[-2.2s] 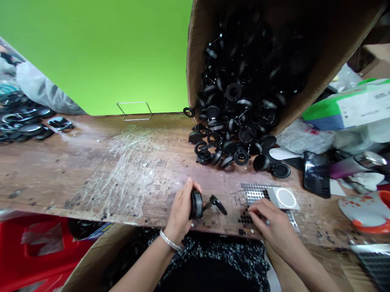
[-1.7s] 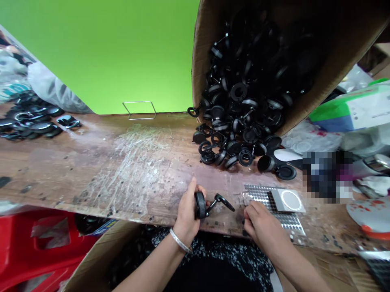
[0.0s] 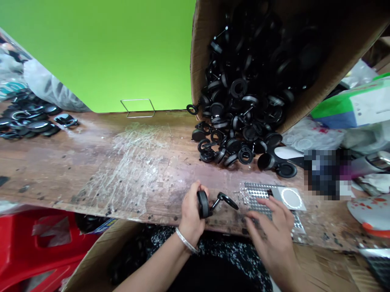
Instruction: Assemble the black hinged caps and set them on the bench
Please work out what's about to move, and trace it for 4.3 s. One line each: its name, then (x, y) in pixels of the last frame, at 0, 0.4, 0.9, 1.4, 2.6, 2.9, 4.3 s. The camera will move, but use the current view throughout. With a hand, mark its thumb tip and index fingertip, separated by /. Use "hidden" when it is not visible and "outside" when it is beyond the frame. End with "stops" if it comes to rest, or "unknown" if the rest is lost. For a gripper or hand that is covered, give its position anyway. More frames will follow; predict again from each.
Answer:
black hinged cap with ring: (211, 204) (211, 203) (211, 207) (210, 210) (216, 212) (215, 210) hidden
left hand: (201, 182)/(205, 195) (201, 181)/(205, 194) (202, 185)/(207, 198) (201, 186)/(207, 202) (208, 189)/(213, 200) (211, 212)/(211, 194) (165, 206)/(153, 185)
right hand: (249, 220)/(246, 214) (249, 210)/(248, 214) (238, 209)/(234, 212) (229, 204)/(227, 209) (237, 220)/(231, 192) (228, 223)/(228, 190) (156, 189)/(154, 191)

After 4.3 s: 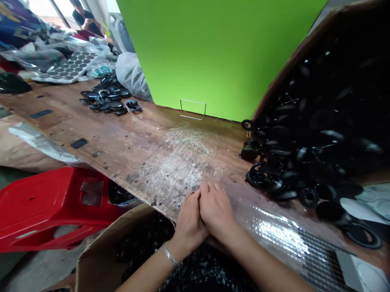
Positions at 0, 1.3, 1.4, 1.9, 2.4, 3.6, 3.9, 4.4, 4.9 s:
black hinged cap with ring: (272, 184) (273, 175) (275, 175) (281, 214) (273, 234) (268, 244) (272, 245) (273, 243) (277, 249)
left hand: (209, 216)/(205, 190) (249, 225)/(253, 216) (248, 235)/(255, 221) (276, 227)/(269, 200) (260, 206)/(266, 222) (261, 212)/(265, 234) (265, 210)/(265, 231) (267, 214)/(267, 233) (268, 219)/(271, 241)
right hand: (204, 194)/(200, 195) (268, 184)/(268, 179) (272, 177)/(273, 171) (280, 234)/(278, 217) (316, 267)/(308, 267) (285, 270)/(276, 263) outside/(277, 266) (312, 271)/(306, 271) (313, 271)/(311, 275)

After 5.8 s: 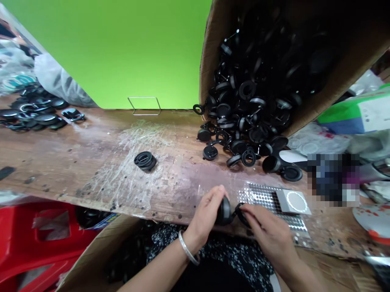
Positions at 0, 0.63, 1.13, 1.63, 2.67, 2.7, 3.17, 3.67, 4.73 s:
black hinged cap with ring: (231, 212) (219, 205) (219, 206) (222, 213) (221, 213) (223, 215) (216, 207) stops
left hand: (225, 189)/(230, 201) (211, 183)/(215, 192) (208, 183)/(218, 194) (214, 186)/(223, 201) (221, 195)/(225, 201) (221, 195)/(225, 201) (208, 181)/(213, 195) (205, 181)/(211, 195) (204, 184)/(210, 196)
right hand: (249, 216)/(241, 208) (252, 220)/(247, 222) (250, 221)/(248, 223) (241, 206)/(242, 209) (239, 215)/(228, 202) (243, 213)/(232, 202) (255, 221)/(251, 221) (251, 216)/(249, 219) (245, 199)/(235, 195)

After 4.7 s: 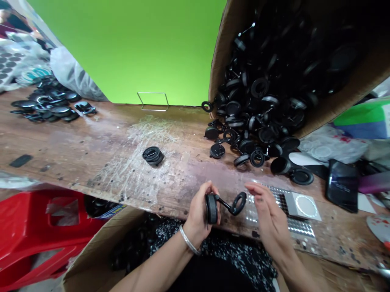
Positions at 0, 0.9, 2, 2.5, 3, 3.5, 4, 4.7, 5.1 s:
black hinged cap with ring: (221, 207) (197, 224) (128, 169) stops
black hinged cap with ring: (217, 150) (217, 150) (217, 194) (220, 198) (223, 204) (222, 215) (218, 204) (226, 208) (229, 217)
right hand: (254, 199)/(243, 195) (202, 207)/(196, 188) (234, 176)/(237, 181) (260, 219)/(257, 222) (255, 223)/(254, 228) (233, 221)/(229, 224) (259, 223)/(253, 218) (263, 215)/(261, 218) (245, 212)/(242, 215)

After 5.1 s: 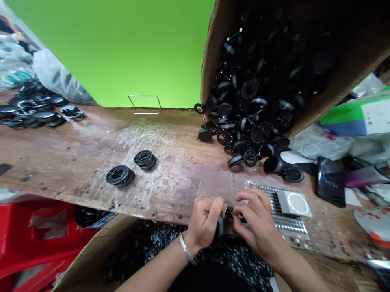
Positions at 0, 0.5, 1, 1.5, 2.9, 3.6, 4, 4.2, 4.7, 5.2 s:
black hinged cap with ring: (225, 219) (222, 220) (223, 223) (217, 213) (227, 213) (224, 218) (227, 211) (228, 210) (227, 209) (222, 209)
left hand: (221, 198)/(222, 223) (220, 199)/(221, 224) (220, 193)/(224, 223) (207, 181)/(217, 211) (216, 184)/(225, 202) (222, 189)/(233, 205) (221, 185)/(228, 200) (222, 184)/(227, 200) (220, 185)/(223, 199) (213, 188)/(218, 201)
right hand: (239, 213)/(236, 216) (237, 213)/(237, 218) (239, 215)/(238, 219) (238, 219)/(227, 213) (261, 214)/(260, 220) (239, 219)/(227, 209) (270, 215)/(266, 214) (262, 218)/(259, 221) (260, 217)/(257, 220) (251, 217)/(250, 219)

